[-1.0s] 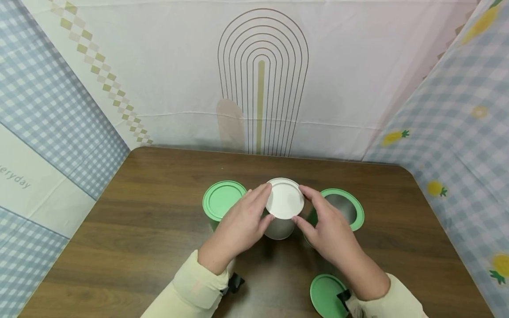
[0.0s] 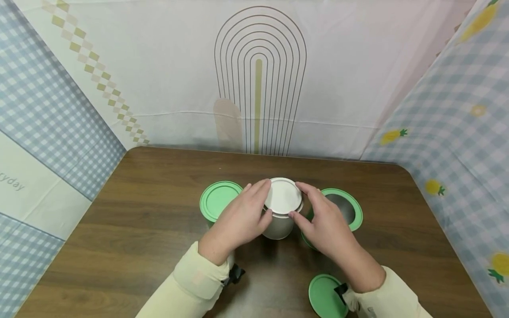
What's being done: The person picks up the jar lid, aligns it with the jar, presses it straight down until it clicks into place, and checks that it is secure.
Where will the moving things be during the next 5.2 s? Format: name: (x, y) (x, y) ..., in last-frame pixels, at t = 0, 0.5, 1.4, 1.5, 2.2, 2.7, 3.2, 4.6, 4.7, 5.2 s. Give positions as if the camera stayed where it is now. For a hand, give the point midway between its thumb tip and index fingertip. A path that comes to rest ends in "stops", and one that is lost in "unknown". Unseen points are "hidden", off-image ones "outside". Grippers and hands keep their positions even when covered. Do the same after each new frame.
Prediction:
left hand: (272, 194) (272, 193) (271, 194) (271, 195) (271, 199) (276, 201) (287, 212) (312, 266) (313, 268) (318, 277)
right hand: (295, 198) (296, 197) (293, 198) (293, 199) (292, 202) (293, 204) (302, 213) (321, 250) (322, 253) (324, 264)

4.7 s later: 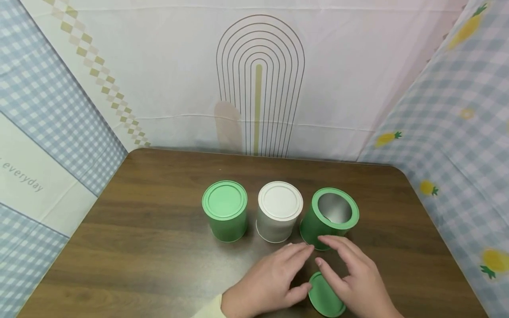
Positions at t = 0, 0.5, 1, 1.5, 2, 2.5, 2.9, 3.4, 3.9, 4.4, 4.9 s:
green round lid: (327, 293) (327, 293) (327, 293) (327, 293) (327, 293) (327, 292) (326, 291) (324, 290) (323, 287) (324, 280) (326, 269)
left hand: (312, 264) (316, 272) (318, 277) (318, 278) (316, 285) (315, 290) (314, 290) (313, 287) (315, 281) (315, 273) (316, 266)
right hand: (320, 249) (323, 259) (326, 269) (326, 281) (328, 287) (330, 293) (333, 292) (331, 290) (331, 288) (335, 282) (340, 274)

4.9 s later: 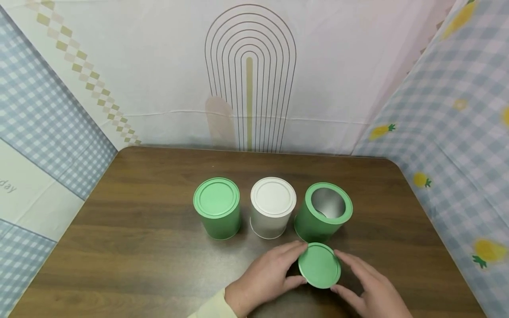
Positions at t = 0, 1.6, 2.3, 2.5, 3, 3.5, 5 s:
green round lid: (320, 265) (323, 259) (321, 256) (321, 255) (320, 253) (322, 252) (324, 246)
right hand: (334, 269) (338, 264) (336, 261) (336, 262) (336, 259) (338, 258) (341, 254)

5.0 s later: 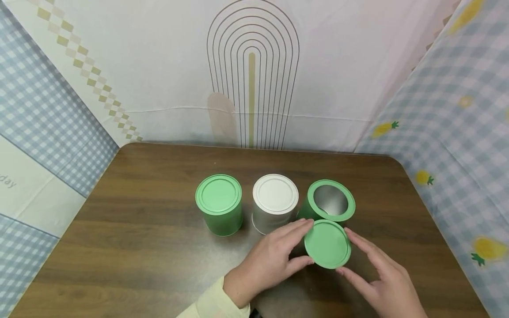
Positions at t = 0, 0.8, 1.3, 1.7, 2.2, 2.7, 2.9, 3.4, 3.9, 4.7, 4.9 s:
green round lid: (328, 244) (332, 241) (332, 239) (332, 238) (332, 235) (332, 233) (332, 232) (333, 231) (331, 230) (331, 225) (332, 223)
left hand: (315, 241) (319, 239) (319, 237) (320, 235) (320, 232) (320, 230) (321, 229) (321, 229) (320, 227) (320, 223) (321, 221)
right hand: (344, 251) (348, 250) (346, 247) (349, 246) (350, 244) (350, 242) (351, 242) (350, 242) (348, 240) (349, 234) (349, 233)

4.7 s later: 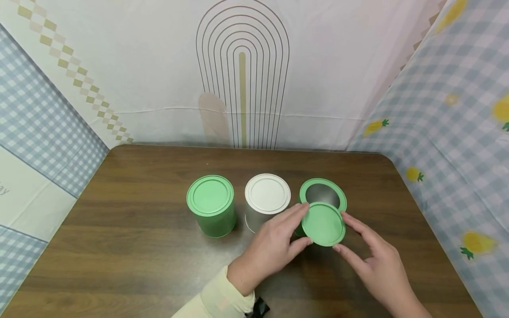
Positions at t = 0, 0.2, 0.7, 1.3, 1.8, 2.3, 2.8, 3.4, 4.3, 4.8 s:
green round lid: (323, 223) (324, 222) (325, 218) (326, 214) (327, 211) (327, 210) (326, 210) (327, 207) (329, 204) (329, 203)
left hand: (312, 222) (313, 220) (315, 216) (315, 213) (315, 210) (316, 208) (315, 207) (315, 205) (317, 203) (318, 200)
right hand: (341, 232) (341, 231) (342, 226) (342, 223) (342, 221) (341, 219) (341, 218) (341, 217) (343, 212) (343, 210)

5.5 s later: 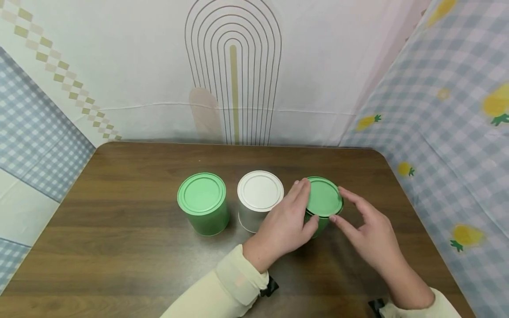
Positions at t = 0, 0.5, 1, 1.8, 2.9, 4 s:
right hand: (336, 203) (337, 201) (336, 199) (332, 199) (330, 195) unknown

